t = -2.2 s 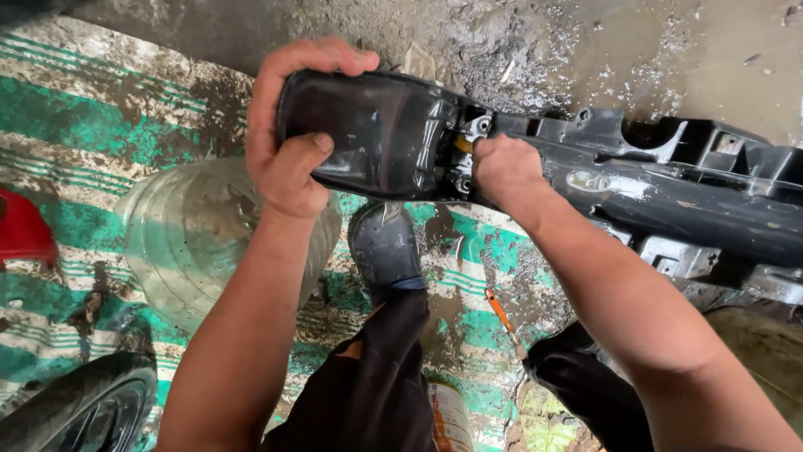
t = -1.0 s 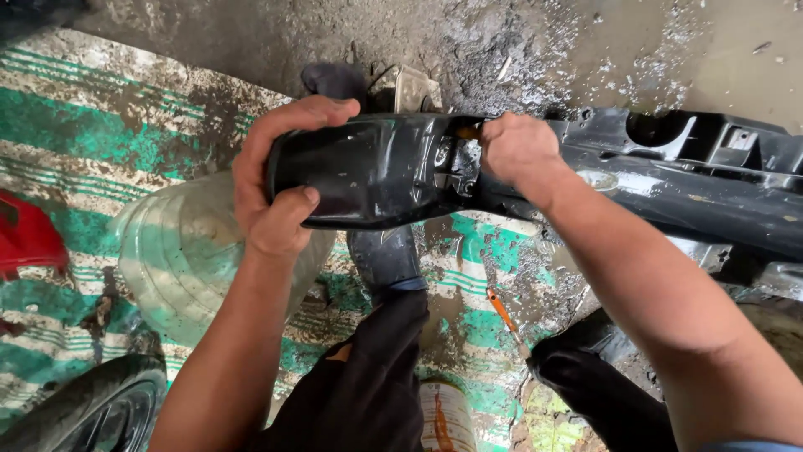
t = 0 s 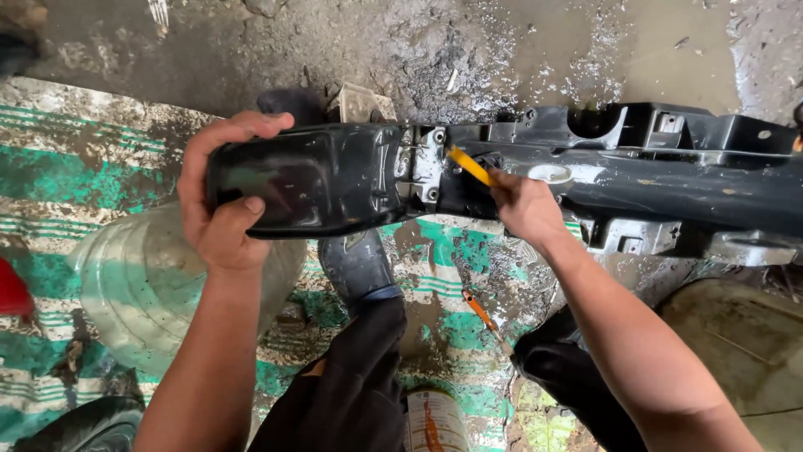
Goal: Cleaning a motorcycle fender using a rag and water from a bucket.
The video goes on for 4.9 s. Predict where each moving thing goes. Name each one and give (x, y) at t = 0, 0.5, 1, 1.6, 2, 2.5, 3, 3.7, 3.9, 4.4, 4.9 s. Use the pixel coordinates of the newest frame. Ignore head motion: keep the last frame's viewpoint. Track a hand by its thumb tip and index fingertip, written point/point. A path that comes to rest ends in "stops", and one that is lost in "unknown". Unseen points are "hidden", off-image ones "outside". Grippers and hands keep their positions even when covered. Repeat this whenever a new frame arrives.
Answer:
black plastic motorcycle fender: (567, 175) (577, 172) (574, 173) (585, 177) (595, 184) (591, 172) (586, 166) (536, 168) stops
yellow-handled brush: (477, 171) (461, 155) (459, 156) (509, 211) (433, 278) (452, 332) stops
small dark rag: (492, 162) (492, 162) (492, 162) (492, 162) (492, 162) (480, 166) (560, 173) (547, 153) (535, 160) (570, 159) (567, 160)
left hand: (257, 203)/(249, 139) (254, 206)/(248, 133) (251, 200)/(246, 127) (250, 192)/(237, 119) (256, 195)/(240, 121) (251, 201)/(236, 126) (249, 193)/(237, 110) (257, 148)/(233, 125) stops
right hand: (497, 190)/(489, 174) (474, 176)/(474, 164) (476, 172)/(473, 162) (515, 250)/(516, 234) (467, 310)/(460, 304) (467, 183)/(491, 159) (578, 180)/(569, 181) (550, 151)/(551, 150) (560, 163)/(560, 155) (597, 150)/(594, 147) (592, 154)/(591, 149)

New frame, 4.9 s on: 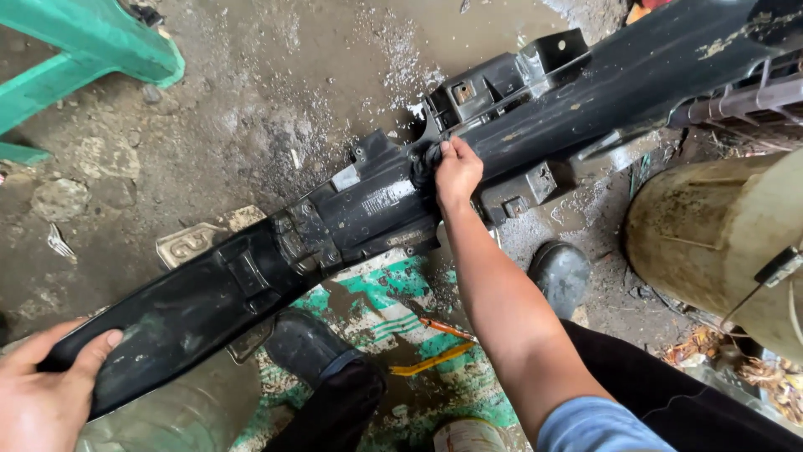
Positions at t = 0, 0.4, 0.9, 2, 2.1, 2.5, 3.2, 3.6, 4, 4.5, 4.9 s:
small dark rag: (425, 163) (430, 160) (428, 154) (424, 155) (424, 155) (424, 150) (418, 138) (421, 139) (411, 209) (508, 181) (497, 189)
left hand: (112, 332)/(88, 324) (109, 331)/(83, 325) (113, 328)/(85, 321) (116, 325)/(93, 315) (116, 324)/(93, 315) (117, 324)/(93, 317) (116, 322)/(90, 318) (123, 322)/(101, 316) (124, 301)/(102, 292) (123, 298)/(99, 290) (118, 309)/(93, 300)
right hand: (447, 143)/(448, 138) (455, 135)/(458, 132) (449, 134)/(451, 135) (445, 139)/(442, 136) (445, 135)/(442, 135) (427, 119)/(426, 113) (449, 120)/(431, 109) (432, 135)/(426, 141) (436, 183)/(432, 181) (530, 199)/(517, 184) (515, 196)/(504, 197)

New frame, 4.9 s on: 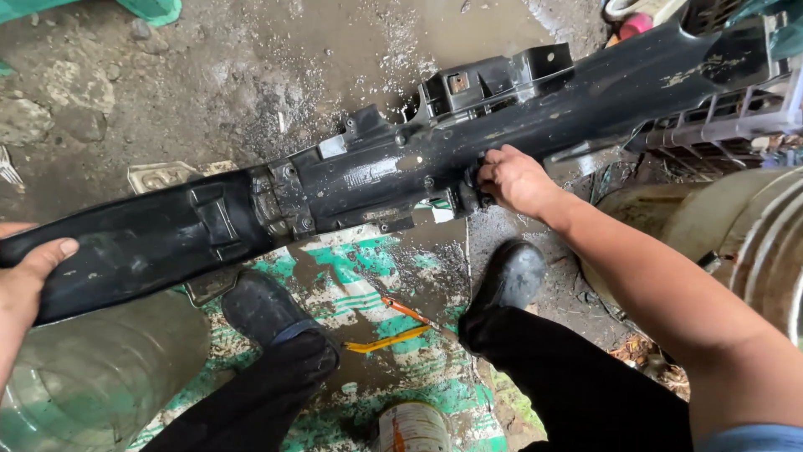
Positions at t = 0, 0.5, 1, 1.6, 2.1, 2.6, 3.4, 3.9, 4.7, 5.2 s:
black plastic motorcycle fender: (381, 168) (380, 165) (381, 165) (380, 169) (382, 169) (328, 217) (326, 210) stops
small dark rag: (476, 177) (491, 165) (504, 151) (506, 159) (506, 159) (506, 159) (436, 225) (438, 198) (440, 201) (431, 244)
left hand: (67, 239)/(38, 226) (65, 236)/(36, 226) (67, 232)/(35, 221) (58, 223)/(33, 213) (61, 217)/(35, 204) (13, 204)/(3, 173) (418, 249)/(425, 219) (423, 258)/(424, 223) (425, 265)/(425, 224) (429, 261)/(430, 221)
right hand: (491, 186)/(481, 186) (495, 173)/(483, 176) (514, 145)/(491, 135) (500, 197)/(485, 187) (510, 188)/(504, 182) (442, 258)/(446, 258) (452, 268)/(445, 248) (449, 208)/(448, 195) (432, 198)/(446, 178) (447, 267)/(440, 258)

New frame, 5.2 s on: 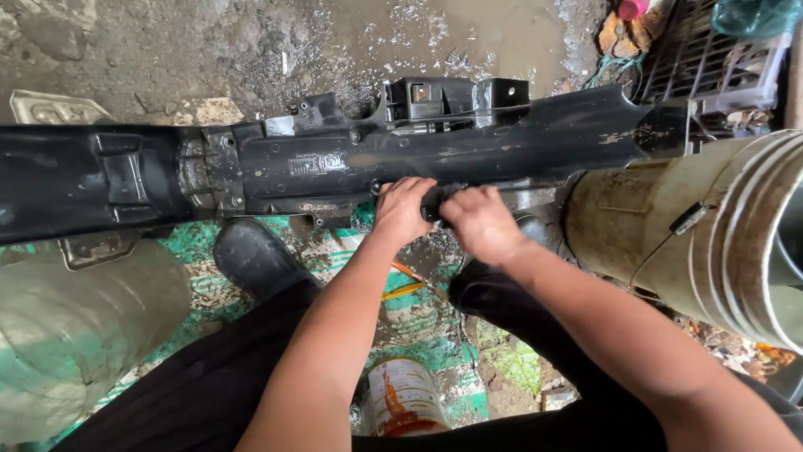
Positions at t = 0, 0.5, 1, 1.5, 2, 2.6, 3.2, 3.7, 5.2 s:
small dark rag: (439, 201) (444, 196) (449, 220) (458, 208) (445, 197) (529, 198) (475, 191) (516, 200) (496, 197)
right hand: (455, 223)/(448, 214) (458, 222)/(458, 211) (451, 246)/(449, 233) (461, 231)/(455, 227) (465, 223)/(466, 213) (541, 226)/(531, 206) (473, 192)/(475, 187) (521, 212)/(512, 184) (498, 211)/(500, 193)

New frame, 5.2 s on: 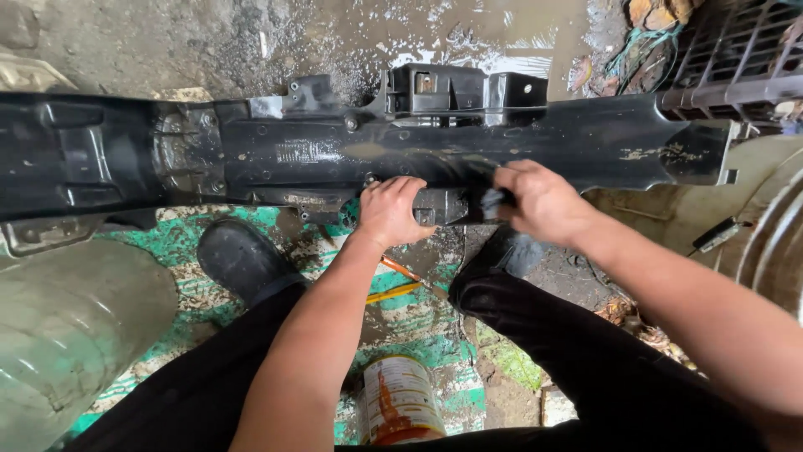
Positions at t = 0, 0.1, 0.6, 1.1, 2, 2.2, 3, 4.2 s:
small dark rag: (497, 201) (528, 210) (468, 198) (589, 203) (551, 206) (562, 202) (566, 207) (539, 190)
left hand: (434, 227)/(423, 183) (436, 227)/(425, 183) (436, 223)/(424, 180) (438, 224)/(420, 180) (505, 209)/(522, 170) (509, 207)/(523, 171) (513, 208)/(518, 167) (502, 209)/(507, 166)
right hand: (499, 217)/(502, 197) (525, 224)/(524, 214) (477, 208)/(478, 187) (611, 206)/(600, 193) (550, 198)/(552, 205) (561, 198)/(559, 203) (564, 195)/(573, 205) (510, 221)/(496, 212)

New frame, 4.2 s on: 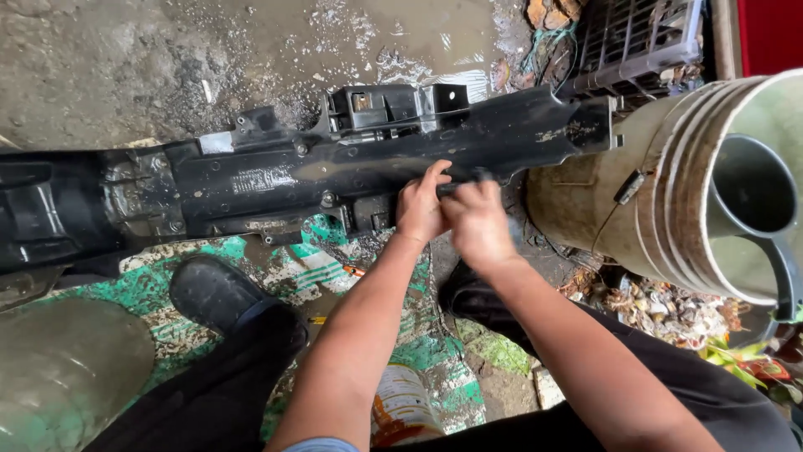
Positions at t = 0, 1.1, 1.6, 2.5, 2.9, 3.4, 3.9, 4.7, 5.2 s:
small dark rag: (477, 180) (490, 179) (495, 181) (447, 187) (508, 175) (487, 186) (513, 187) (501, 217) (457, 278)
left hand: (451, 204)/(447, 164) (456, 209)/(449, 167) (456, 212)/(447, 165) (453, 217)/(447, 174) (448, 214)/(452, 180) (449, 202)/(451, 160) (441, 241)/(441, 191) (444, 219)/(439, 223) (414, 238)/(436, 238)
right hand: (458, 213)/(444, 207) (491, 209)/(475, 212) (506, 213)/(481, 208) (452, 217)/(440, 216) (522, 201)/(502, 192) (473, 209)/(478, 191) (524, 195)/(516, 179) (509, 220)/(494, 207) (461, 282)/(458, 273)

